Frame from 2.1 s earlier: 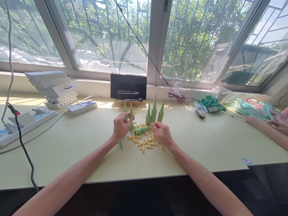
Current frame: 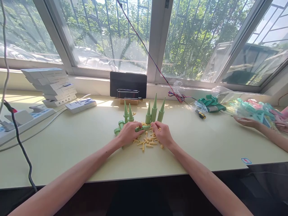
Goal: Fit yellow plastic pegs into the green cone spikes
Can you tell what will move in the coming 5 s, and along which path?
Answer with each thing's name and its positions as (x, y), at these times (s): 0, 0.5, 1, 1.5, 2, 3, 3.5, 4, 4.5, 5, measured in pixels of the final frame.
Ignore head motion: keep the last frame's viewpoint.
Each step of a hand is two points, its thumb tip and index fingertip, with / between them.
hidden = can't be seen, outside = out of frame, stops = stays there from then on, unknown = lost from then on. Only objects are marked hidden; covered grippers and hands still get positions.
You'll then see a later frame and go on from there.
green cone spike: (145, 128) (146, 128) (146, 127) (148, 127) (149, 125) (154, 125) (152, 126) (149, 126) (149, 127) (147, 123)
left hand: (144, 130)/(142, 130) (146, 131)/(144, 127) (145, 129)/(143, 129) (144, 129)/(143, 128) (145, 129)/(146, 125) (145, 129)/(144, 128) (146, 129)/(145, 126) (148, 131)/(147, 126) (149, 132)/(148, 128) (146, 128)/(145, 126)
right hand: (152, 123)/(153, 131) (154, 122)/(153, 129) (154, 122)/(154, 129) (157, 121)/(155, 125) (157, 121)/(155, 121) (165, 118)/(163, 118) (163, 118)/(162, 118) (157, 120)/(157, 119) (157, 120)/(159, 121) (161, 118)/(161, 119)

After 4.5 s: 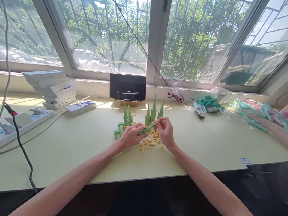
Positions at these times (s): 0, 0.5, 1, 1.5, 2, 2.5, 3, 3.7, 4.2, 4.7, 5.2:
green cone spike: (148, 128) (147, 124) (143, 119) stops
left hand: (148, 134)/(148, 129) (146, 130)/(145, 127) (143, 125)/(142, 122) (142, 124)/(142, 122) (139, 120)/(141, 124) (142, 120)/(142, 125) (142, 120)/(140, 126) stops
right hand: (157, 121)/(159, 122) (160, 119)/(161, 121) (149, 132)/(146, 133) (149, 135)/(145, 136) (148, 135)/(144, 134) (142, 140)/(138, 140) (142, 138)/(141, 143) (142, 140)/(140, 143) (143, 140)/(141, 141) stops

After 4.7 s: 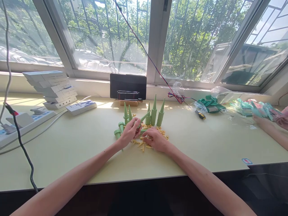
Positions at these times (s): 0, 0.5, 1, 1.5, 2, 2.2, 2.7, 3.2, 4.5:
yellow plastic peg: hidden hidden hidden (144, 135) (145, 129) (147, 125) stops
left hand: (141, 120)/(140, 126) (141, 120)/(140, 126) (141, 120)/(139, 126) (141, 121)/(140, 125) (141, 120)/(144, 126) (143, 122)/(142, 128) (145, 124)/(144, 129) stops
right hand: (144, 139)/(142, 139) (143, 140)/(142, 139) (143, 140)/(141, 139) (145, 137)/(143, 138) (147, 130)/(146, 131) (150, 127)/(147, 125) (151, 126)/(150, 127) (150, 126)/(152, 128) (150, 126)/(151, 129)

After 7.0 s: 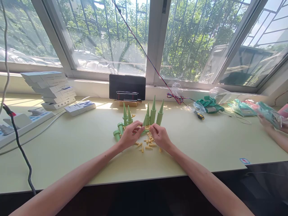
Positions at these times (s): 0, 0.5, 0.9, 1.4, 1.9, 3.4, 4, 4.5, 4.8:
green cone spike: (144, 123) (145, 124) (145, 128) (144, 129) (143, 132) stops
left hand: (145, 128)/(143, 130) (145, 130)/(143, 131) (148, 133)/(146, 134) (148, 133)/(148, 128) (149, 134)/(149, 130) stops

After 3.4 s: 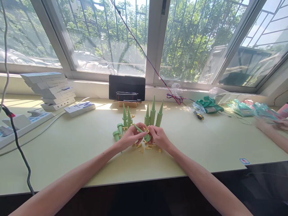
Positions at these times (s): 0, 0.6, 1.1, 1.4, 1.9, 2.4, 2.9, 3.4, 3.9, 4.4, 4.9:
right hand: (149, 127)/(149, 135) (148, 127)/(149, 135) (150, 127)/(149, 135) (149, 127)/(151, 136) (149, 127)/(151, 137) (149, 127)/(151, 136) (148, 128)/(149, 136) (149, 128)/(150, 136) (148, 128)/(150, 137) (149, 128)/(150, 136) (145, 132)/(146, 125)

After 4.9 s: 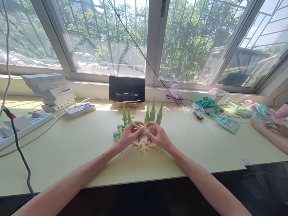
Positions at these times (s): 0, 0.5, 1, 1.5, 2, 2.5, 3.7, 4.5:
green cone spike: (140, 128) (146, 126) (148, 125) (148, 124) (149, 125) stops
left hand: (146, 129)/(145, 126) (146, 132)/(147, 124) (145, 128)/(145, 127) (146, 128)/(143, 129) (144, 128)/(143, 131) (143, 128)/(143, 132) (143, 130)/(141, 135) (144, 131)/(142, 135)
right hand: (145, 133)/(146, 126) (146, 131)/(147, 123) (149, 128)/(147, 125) (147, 130)/(148, 130) (149, 127)/(149, 131) (148, 128)/(149, 132) (148, 129)/(152, 137) (148, 129)/(153, 138)

